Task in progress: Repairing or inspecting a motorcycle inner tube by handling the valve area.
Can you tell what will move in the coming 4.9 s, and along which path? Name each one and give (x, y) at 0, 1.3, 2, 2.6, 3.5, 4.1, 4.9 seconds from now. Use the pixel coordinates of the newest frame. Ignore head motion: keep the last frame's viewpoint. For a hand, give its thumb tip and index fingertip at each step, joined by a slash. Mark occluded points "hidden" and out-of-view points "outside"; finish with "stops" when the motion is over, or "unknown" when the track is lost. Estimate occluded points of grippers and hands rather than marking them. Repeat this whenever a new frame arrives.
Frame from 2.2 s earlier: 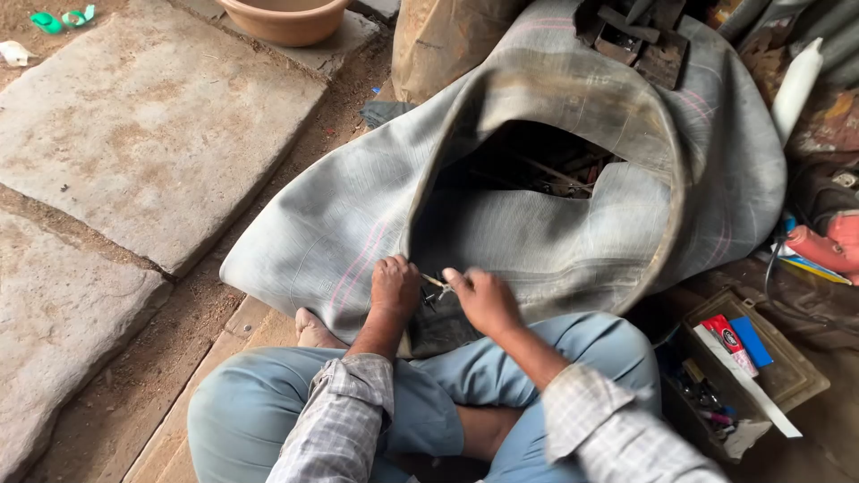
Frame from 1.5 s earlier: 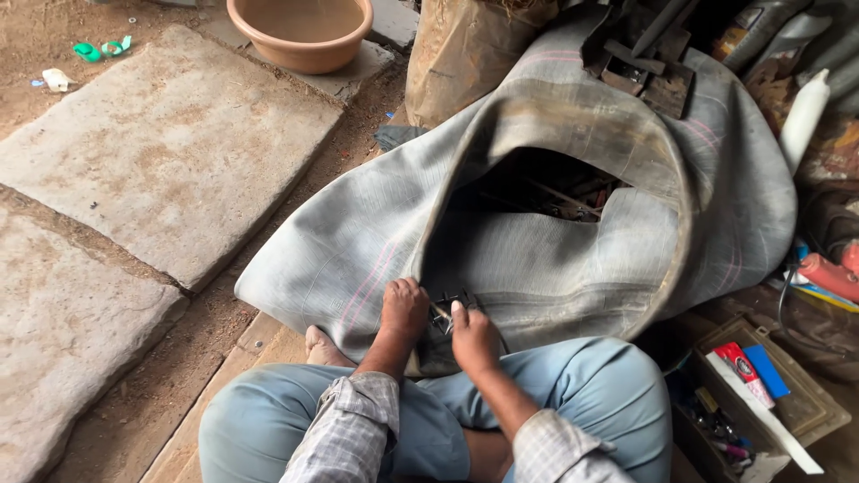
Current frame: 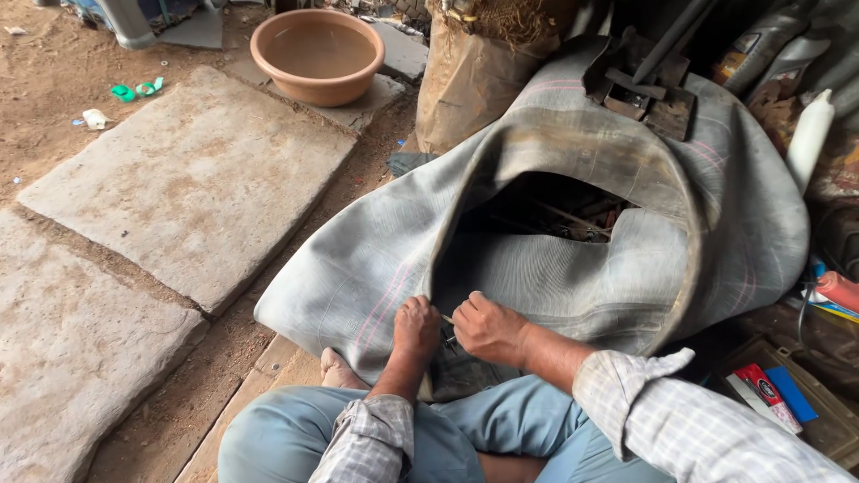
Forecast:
right hand: (467, 331)/(481, 332) (452, 333)/(469, 342) (451, 327)/(470, 330) (467, 340)/(477, 328) (455, 335)/(482, 318) (465, 318)/(472, 335) (475, 315)/(478, 332)

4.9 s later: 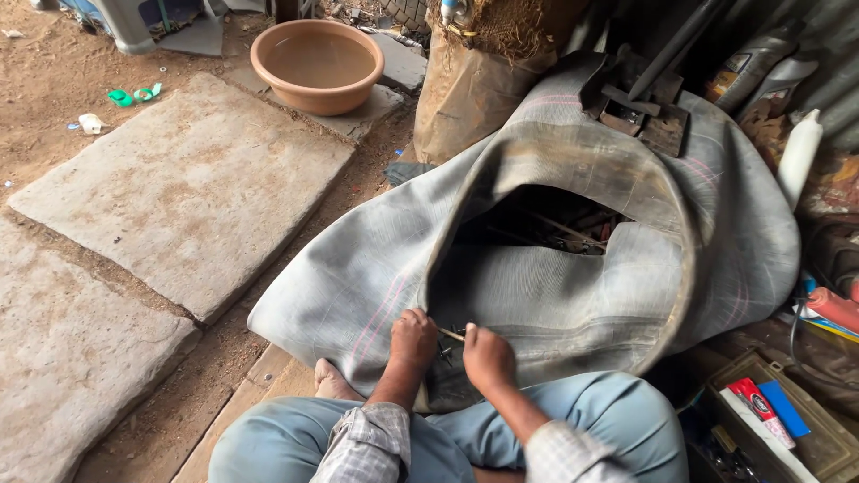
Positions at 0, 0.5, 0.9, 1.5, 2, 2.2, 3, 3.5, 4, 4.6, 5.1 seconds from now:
right hand: (470, 328)/(473, 345) (460, 359)/(474, 344) (452, 335)/(466, 348) (457, 353)/(471, 338) (469, 323)/(475, 345) (455, 334)/(484, 337) (458, 332)/(477, 345) (450, 349)/(473, 347) (451, 350)/(473, 318) (448, 329)/(462, 346) (452, 350)/(474, 339)

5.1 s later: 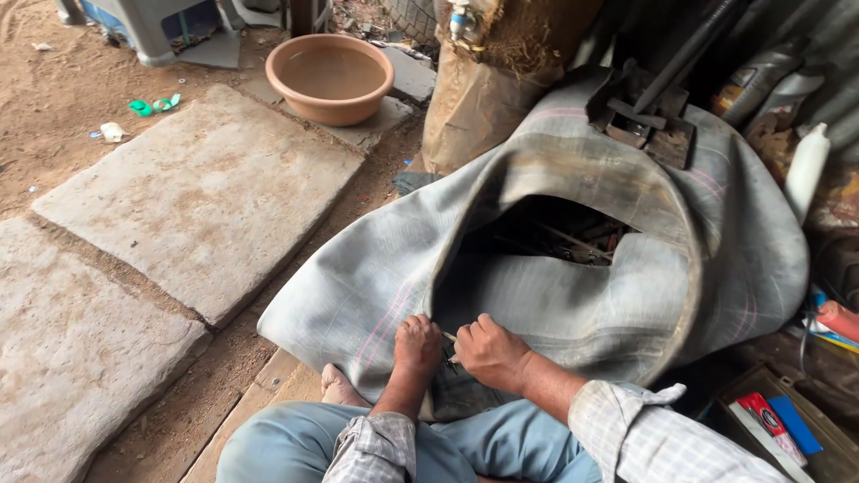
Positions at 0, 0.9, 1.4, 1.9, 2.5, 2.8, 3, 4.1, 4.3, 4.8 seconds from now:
left hand: (431, 335)/(427, 333) (432, 335)/(427, 333) (430, 338)/(423, 333) (429, 329)/(428, 329) (432, 338)/(432, 336) (431, 341)/(425, 338) (433, 343)/(424, 338) (433, 331)/(425, 328) (446, 336)/(435, 313) (443, 355)/(435, 313)
right hand: (456, 361)/(479, 350) (457, 364)/(476, 350) (470, 338)/(476, 362) (474, 348)/(481, 301) (450, 350)/(458, 335) (439, 360)/(455, 335) (432, 353)/(455, 339) (460, 359)/(481, 329) (472, 355)/(485, 339) (479, 383)/(503, 344)

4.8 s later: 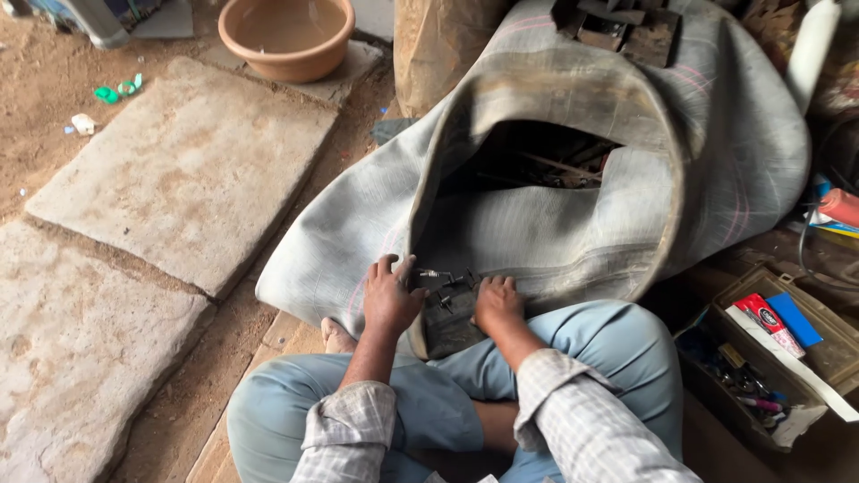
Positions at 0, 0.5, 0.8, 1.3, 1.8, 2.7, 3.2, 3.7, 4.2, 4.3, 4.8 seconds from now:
metal combination pliers: (479, 303) (475, 296) (476, 256) (460, 301) (443, 288) (430, 288) (424, 298) (418, 296) (416, 301) (420, 296) (435, 295)
left hand: (425, 294)/(411, 255) (429, 276)/(427, 269) (416, 267)/(416, 261) (424, 274)/(420, 268) (413, 284)/(417, 272) (418, 282)/(409, 279) (419, 287)/(410, 284) (417, 285)/(412, 282) (419, 286)/(413, 285) (421, 281)/(413, 281) (413, 283)/(414, 282)
right hand: (471, 317)/(492, 277) (476, 298)/(488, 299) (480, 263)/(475, 267) (472, 303)/(462, 321) (459, 285)/(465, 309) (442, 294)/(464, 304) (436, 300)/(457, 315) (429, 303)/(445, 321) (430, 306)/(448, 325) (434, 301)/(451, 321) (444, 311)/(463, 317)

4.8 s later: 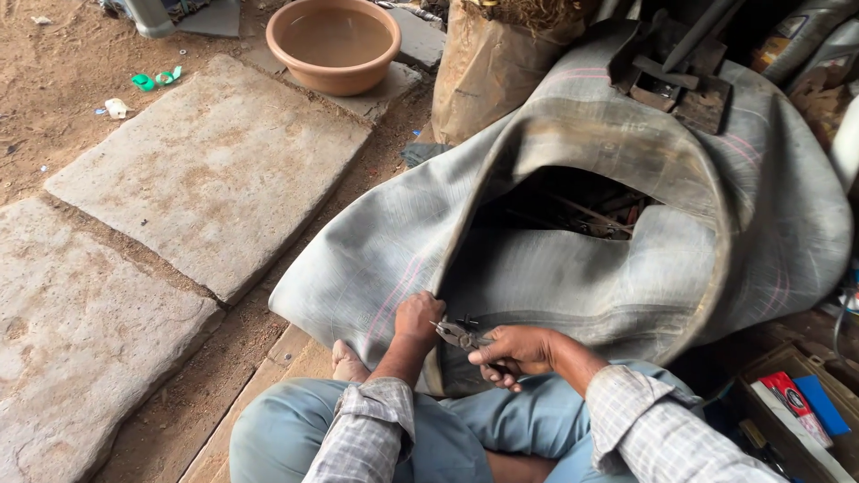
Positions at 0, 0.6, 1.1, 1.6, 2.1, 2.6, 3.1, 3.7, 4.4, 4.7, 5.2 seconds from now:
bunch of small metal valve tools: (467, 323) (467, 323) hidden hidden hidden hidden (447, 331) (458, 330) (472, 329) (471, 336) (462, 328)
metal combination pliers: (471, 342) (498, 342) (582, 374) (585, 381) (591, 391) stops
left hand: (434, 316)/(435, 314) (438, 318)/(440, 315) (498, 353)/(494, 328) (466, 327)/(452, 328) (448, 349)/(444, 343) (444, 324)/(437, 339) (434, 328)/(445, 345) (457, 329)/(444, 327) (479, 339)/(465, 334) (454, 298)/(444, 315) (435, 310)/(445, 315)
right hand: (472, 356)/(491, 363) (496, 347)/(511, 352) (532, 355)/(536, 360) (475, 328)/(473, 297) (456, 332)/(439, 325) (444, 329)/(439, 317) (451, 337)/(440, 316) (453, 328)/(450, 319) (470, 327)/(465, 312) (475, 327)/(471, 319) (473, 328)/(472, 312)

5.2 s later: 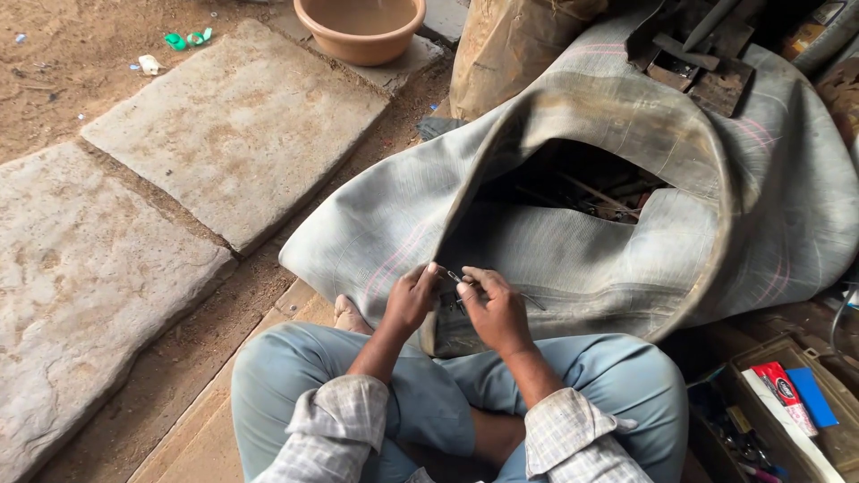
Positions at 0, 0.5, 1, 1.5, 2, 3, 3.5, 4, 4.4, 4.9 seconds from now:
bunch of small metal valve tools: (456, 284) (459, 293) (461, 287) (460, 290) (463, 290) (452, 292) (456, 288) (479, 290) (464, 292) (458, 285)
left hand: (433, 266)/(443, 273) (454, 287)/(448, 280) (447, 283)/(444, 284) (458, 261)/(451, 267) (447, 286)/(450, 293) (445, 261)/(445, 276) (449, 286)/(453, 296) (487, 274)/(479, 269) (451, 267)/(449, 268) (443, 269)/(445, 276)
right hand: (465, 282)/(466, 269) (465, 291)/(465, 282) (474, 283)/(473, 280) (462, 289)/(463, 294) (474, 279)/(483, 277) (460, 289)/(461, 294) (467, 277)/(461, 280) (461, 287)/(463, 295) (471, 288)/(468, 280) (472, 278)/(474, 274)

